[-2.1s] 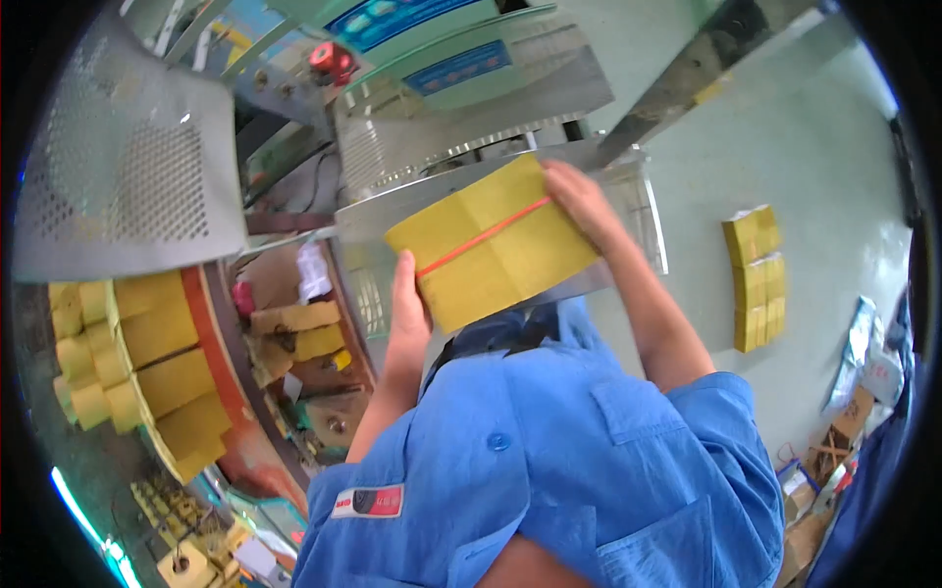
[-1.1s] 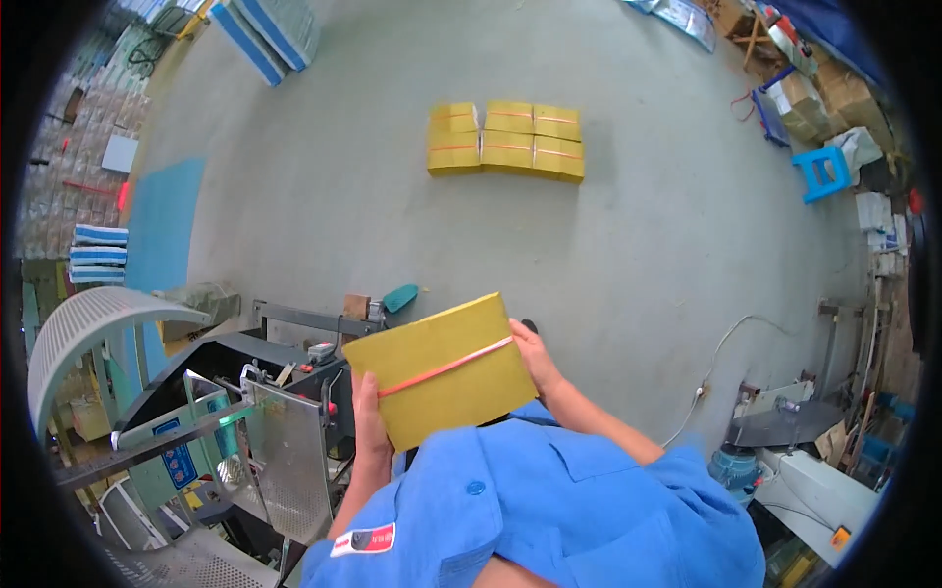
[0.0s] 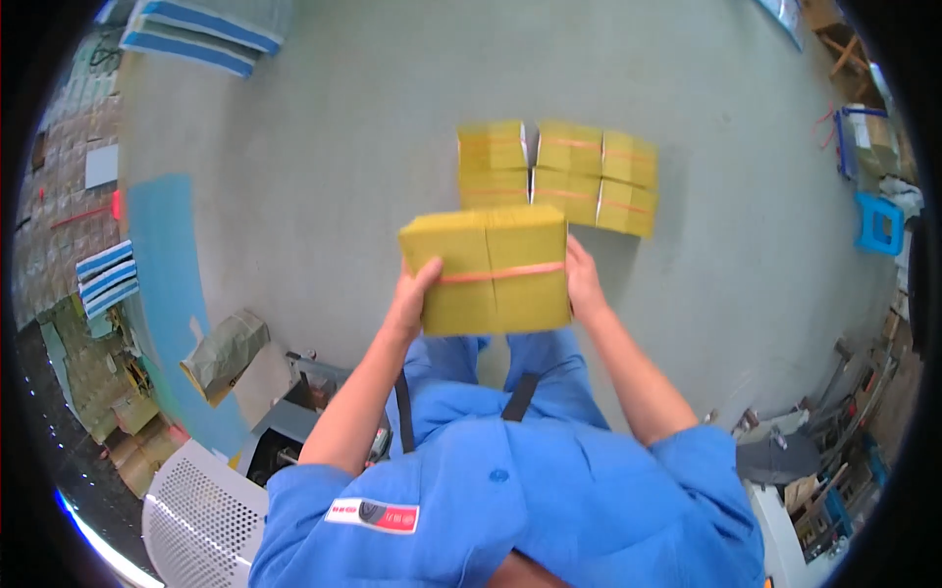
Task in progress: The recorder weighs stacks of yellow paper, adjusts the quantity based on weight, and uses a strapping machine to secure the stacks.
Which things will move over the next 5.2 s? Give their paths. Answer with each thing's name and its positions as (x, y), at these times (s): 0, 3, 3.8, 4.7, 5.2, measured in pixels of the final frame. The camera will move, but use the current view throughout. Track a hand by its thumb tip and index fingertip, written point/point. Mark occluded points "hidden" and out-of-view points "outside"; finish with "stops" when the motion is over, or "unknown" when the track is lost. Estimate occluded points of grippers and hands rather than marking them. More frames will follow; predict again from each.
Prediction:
left hand: (440, 262)/(433, 242) (650, 470)/(654, 464) outside outside outside
right hand: (561, 256)/(549, 243) outside outside outside outside

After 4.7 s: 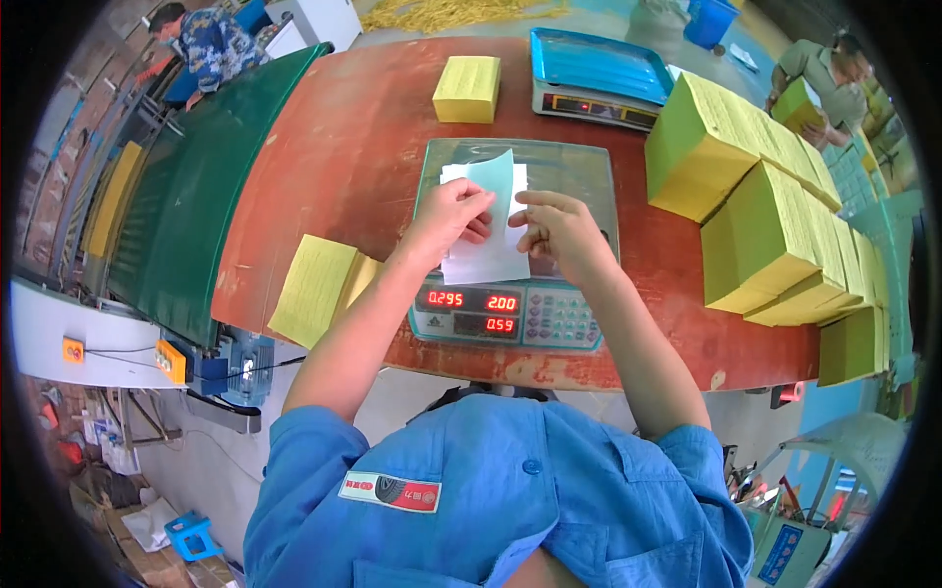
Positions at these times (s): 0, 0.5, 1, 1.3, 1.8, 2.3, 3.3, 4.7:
white paper sheet: (490, 188) (486, 185) (485, 184) (483, 184) (484, 183) (470, 189) (479, 200) (827, 251)
pale blue-white paper sheet: hidden hidden hidden hidden (508, 195) (494, 196) (506, 195) (697, 340)
left hand: (491, 194)/(487, 205) (507, 201)/(491, 194) (510, 200)/(495, 195) (510, 198)/(495, 194) (501, 198)/(496, 198) (484, 205)/(489, 181) (485, 192)/(484, 202) (783, 222)/(797, 196)
right hand: (534, 208)/(519, 199) (514, 185)/(506, 195) (515, 186)/(505, 193) (512, 186)/(502, 196) (514, 190)/(507, 198) (503, 195)/(501, 194) (517, 187)/(516, 182) (716, 348)/(719, 340)

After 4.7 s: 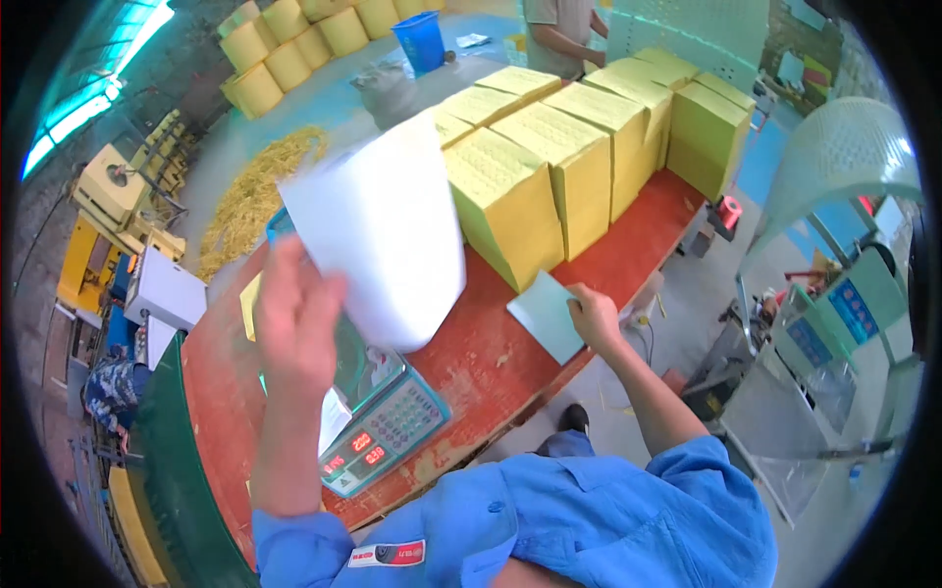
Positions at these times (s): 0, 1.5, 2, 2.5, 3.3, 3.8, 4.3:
white paper sheet: (383, 232) (460, 177) (462, 176) (464, 180) (479, 162) (487, 145) (478, 155)
pale blue-white paper sheet: (549, 315) (548, 342) stops
left hand: (341, 267)/(341, 229) (432, 184)/(424, 199) (421, 175)/(410, 191) (455, 139)/(466, 131) (482, 202)/(480, 165) (474, 178)/(480, 166) (476, 192)/(481, 179)
right hand: (571, 302)/(569, 293) (567, 325)/(557, 316) stops

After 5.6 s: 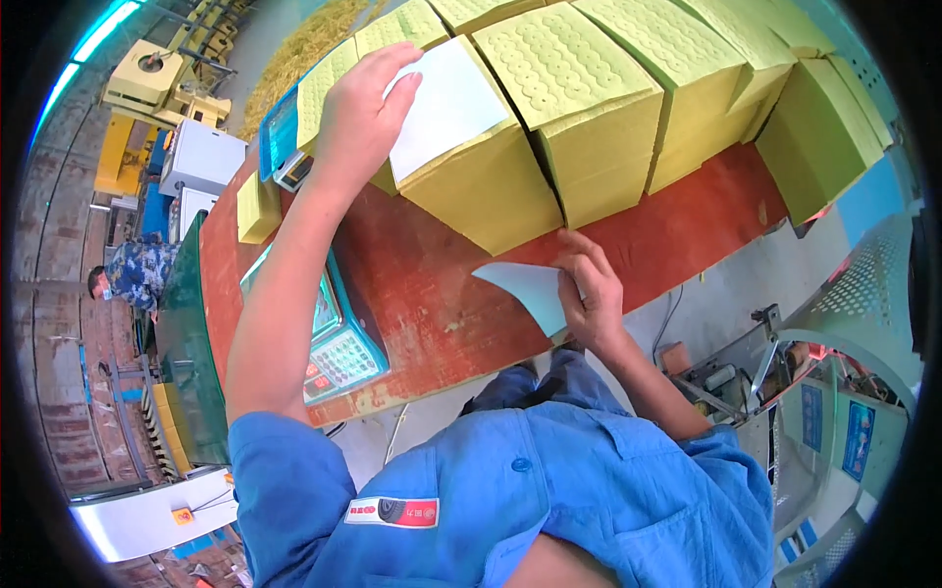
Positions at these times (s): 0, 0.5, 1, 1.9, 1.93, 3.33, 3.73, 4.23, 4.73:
stack of yellow paper: (471, 169) (492, 179) (491, 209) (442, 368) (437, 366) (507, 320) (504, 329) (502, 331) (501, 318)
white paper sheet: (439, 106) (465, 119) (462, 154) (392, 334) (382, 323) hidden hidden hidden hidden
pale blue-white paper sheet: (530, 291) (520, 276) (525, 299) (543, 386) (545, 387) (614, 265) (616, 266) hidden hidden
left hand: (417, 75)/(421, 54) (464, 92)/(464, 69) (461, 131)/(462, 103) (389, 328)/(383, 262) (379, 319)/(367, 251) (403, 306)/(428, 283) (405, 304)/(433, 281) (411, 306)/(435, 280) (418, 279)/(446, 275)
right hand: (568, 273)/(560, 265) (555, 261)/(554, 257) (564, 283)/(561, 274) (551, 382)/(536, 362) (551, 384)/(537, 362) (619, 300)/(613, 282) (629, 293)/(610, 270) (610, 288)/(599, 270) (611, 295)/(601, 282)

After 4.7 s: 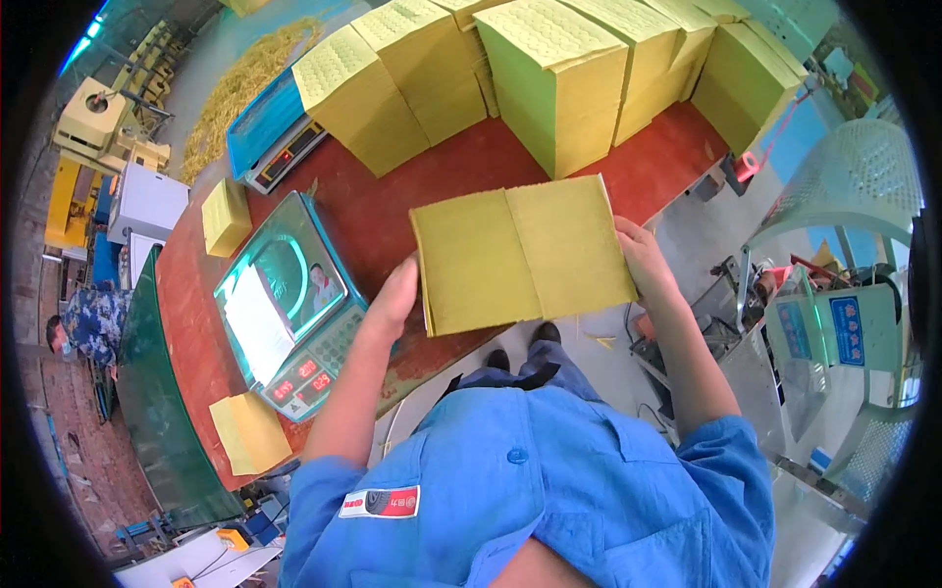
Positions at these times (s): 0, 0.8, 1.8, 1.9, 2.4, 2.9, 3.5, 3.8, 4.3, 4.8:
stack of yellow paper: (523, 254) (722, 400) (778, 442) (785, 450) (804, 456) (773, 437) (779, 459) (751, 455) stops
left hand: (421, 249)/(443, 249) (641, 383)/(656, 371) (755, 426)/(766, 408) (764, 434)/(778, 412) (766, 436)/(774, 411) (753, 424)/(760, 407) (778, 429)/(771, 422) (754, 410)/(728, 413) (757, 410)/(739, 412) (758, 421)/(753, 420)
right hand: (606, 230)/(592, 224) (754, 446)/(762, 433) (777, 497)/(781, 492) (785, 504)/(790, 498) (796, 445)/(827, 417) (776, 509)/(787, 504) (781, 487)/(788, 477) (771, 476)/(769, 469) stops

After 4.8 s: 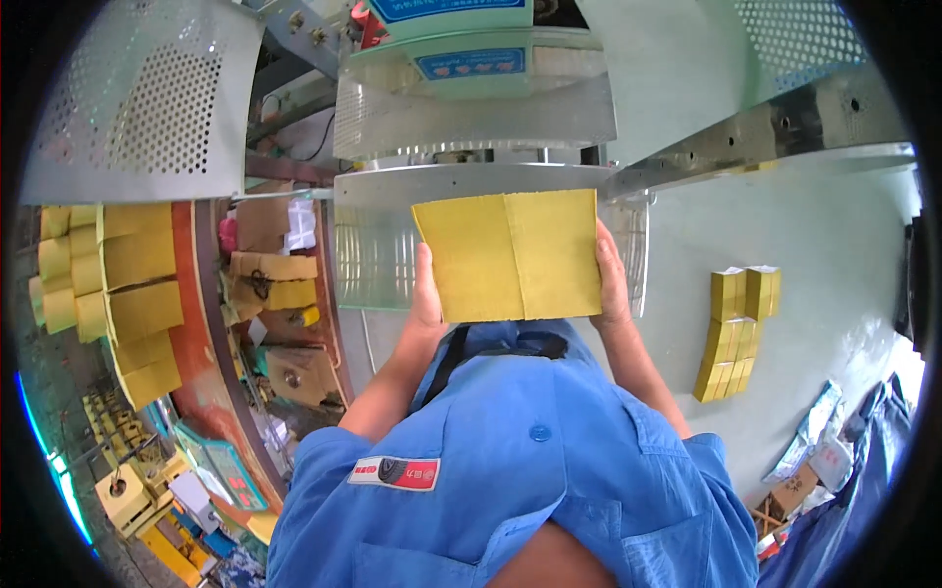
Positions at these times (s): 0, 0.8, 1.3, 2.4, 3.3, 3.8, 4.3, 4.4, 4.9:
stack of yellow paper: (511, 256) (522, 149) (519, 146) (533, 142) (494, 254) (491, 262) (490, 253) (489, 251) (505, 267)
left hand: (420, 245)/(456, 228) (443, 137)/(447, 117) (455, 144)/(456, 127) (477, 132)/(477, 123) (404, 195)/(440, 199) (384, 212)/(406, 196) (418, 234)/(428, 210) (403, 221)/(422, 209) (444, 249)/(459, 239)
right hand: (603, 238)/(587, 215) (619, 156)/(600, 149) (608, 149)/(587, 129) (608, 151)/(624, 138) (563, 213)/(559, 187) (589, 247)/(581, 224) (575, 253)/(563, 238) (568, 253)/(559, 239) (578, 278)/(566, 271)

